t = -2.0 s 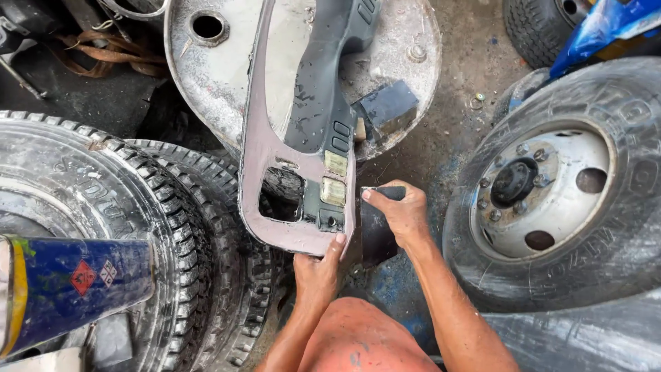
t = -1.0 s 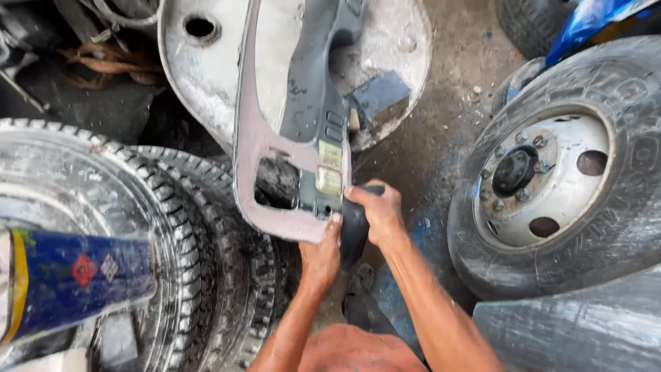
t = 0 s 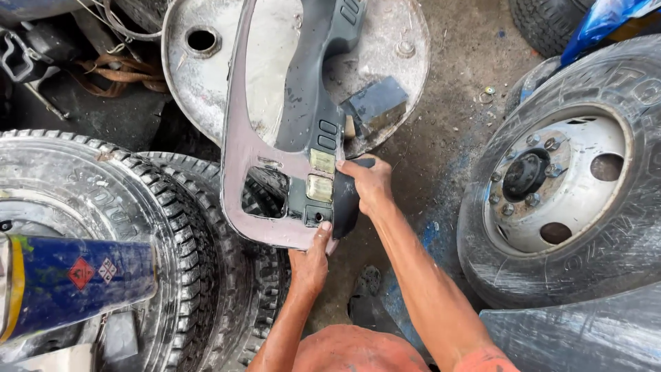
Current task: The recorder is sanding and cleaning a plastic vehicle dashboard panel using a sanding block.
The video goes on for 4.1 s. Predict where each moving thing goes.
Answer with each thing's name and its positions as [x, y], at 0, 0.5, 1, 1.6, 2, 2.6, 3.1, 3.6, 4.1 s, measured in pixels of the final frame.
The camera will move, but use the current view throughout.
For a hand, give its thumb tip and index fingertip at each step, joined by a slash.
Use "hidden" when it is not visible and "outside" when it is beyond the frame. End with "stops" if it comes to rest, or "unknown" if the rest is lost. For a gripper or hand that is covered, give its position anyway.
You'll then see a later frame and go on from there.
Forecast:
dark sandpaper sheet: [347, 200] [347, 192] [345, 196] [350, 195] [346, 185] [346, 226] [348, 245] [352, 242] [351, 239]
right hand: [341, 170]/[348, 171] [341, 165]/[350, 165] [339, 165]/[349, 164] [343, 151]/[351, 148] [341, 157]/[350, 156] [336, 194]/[347, 195] [337, 205]/[348, 207] [335, 205]/[346, 205] [336, 210]/[342, 209]

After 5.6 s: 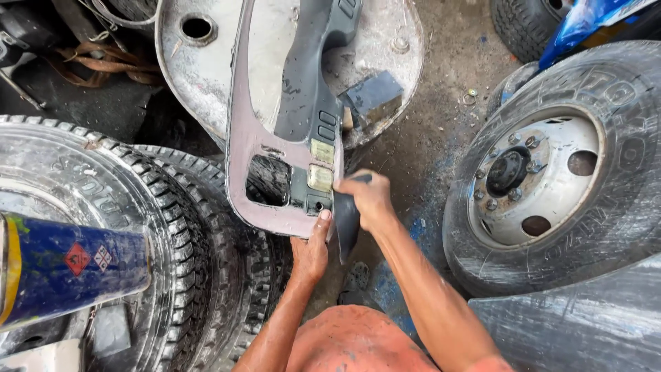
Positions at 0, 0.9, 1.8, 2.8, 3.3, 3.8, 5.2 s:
grey and pink plastic dashboard panel: [299, 107] [303, 100] [302, 108] [301, 106] [297, 106] [297, 52] [311, 104]
dark sandpaper sheet: [347, 217] [348, 196] [350, 202] [349, 200] [359, 167] [74, 237] [362, 255]
left hand: [327, 213]/[324, 216] [331, 213]/[328, 225] [330, 213]/[327, 217] [329, 211]/[325, 218] [326, 213]/[320, 206] [341, 217]/[342, 216] [332, 201]/[326, 192]
right hand: [336, 180]/[345, 181] [342, 166]/[350, 166] [342, 161]/[349, 161] [340, 162]/[348, 161] [363, 130]/[370, 133] outside [349, 214]/[357, 214]

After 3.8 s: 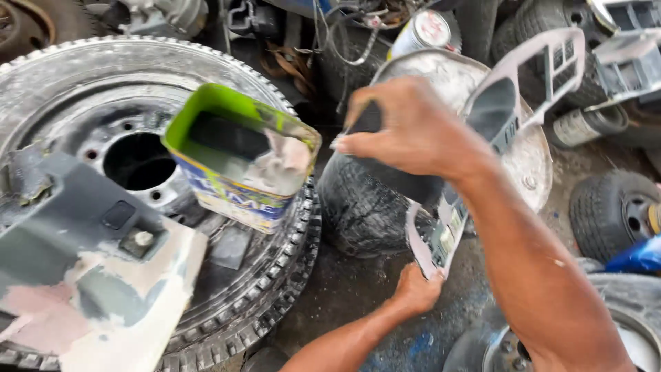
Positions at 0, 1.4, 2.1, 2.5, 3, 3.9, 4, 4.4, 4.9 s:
grey and pink plastic dashboard panel: [483, 145] [463, 180] [468, 173] [462, 175] [460, 177] [455, 177] [459, 178] [455, 179] [453, 179]
dark sandpaper sheet: [398, 174] [441, 312] [446, 279] [443, 289] [444, 278] [447, 261] [451, 250] [445, 263] [478, 237]
left hand: [440, 271]/[435, 272] [439, 256]/[427, 247] [439, 253]/[428, 245] [439, 252]/[425, 244] [434, 255]/[422, 247] [429, 259]/[420, 259] [432, 262]/[423, 257] [433, 260]/[424, 262] [429, 266]/[419, 263]
right hand: [347, 145]/[351, 130] [447, 274]/[452, 277] [453, 256]/[459, 260] [452, 254]/[459, 256] [453, 243]/[461, 249] [455, 229]/[461, 233] [458, 226]/[463, 230] [456, 228]/[462, 229] [496, 208]/[499, 214]

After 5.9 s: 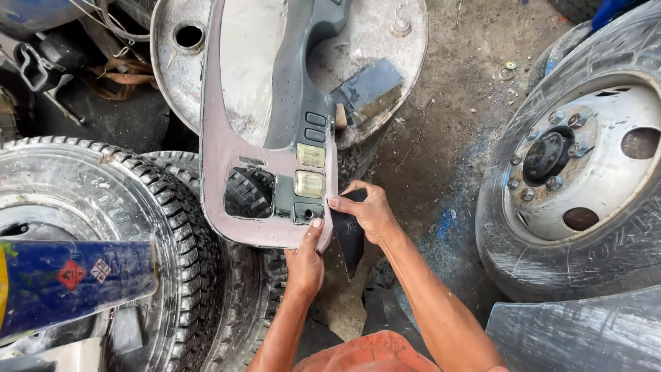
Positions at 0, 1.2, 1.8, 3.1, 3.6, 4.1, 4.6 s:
dark sandpaper sheet: [348, 234] [347, 217] [349, 211] [355, 256] [350, 252] [350, 252] [353, 222]
left hand: [316, 220]/[317, 214] [314, 224]/[314, 214] [315, 224]/[309, 210] [323, 216]/[329, 214] [321, 212]/[328, 207] stops
right hand: [331, 194]/[339, 191] [329, 184]/[339, 183] [328, 193]/[337, 190] [341, 219]/[350, 219] [335, 209]/[349, 214] [333, 209]/[345, 211] [337, 178]/[346, 182]

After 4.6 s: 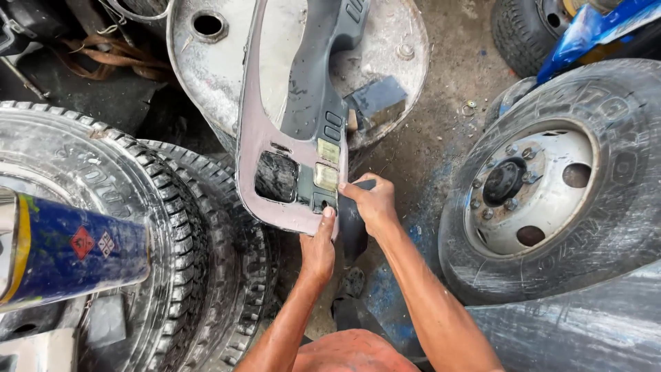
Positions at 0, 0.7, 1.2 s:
dark sandpaper sheet: [353, 221] [407, 212] [375, 176]
right hand: [341, 180]/[349, 184] [395, 190]/[396, 186] [366, 151]/[368, 147]

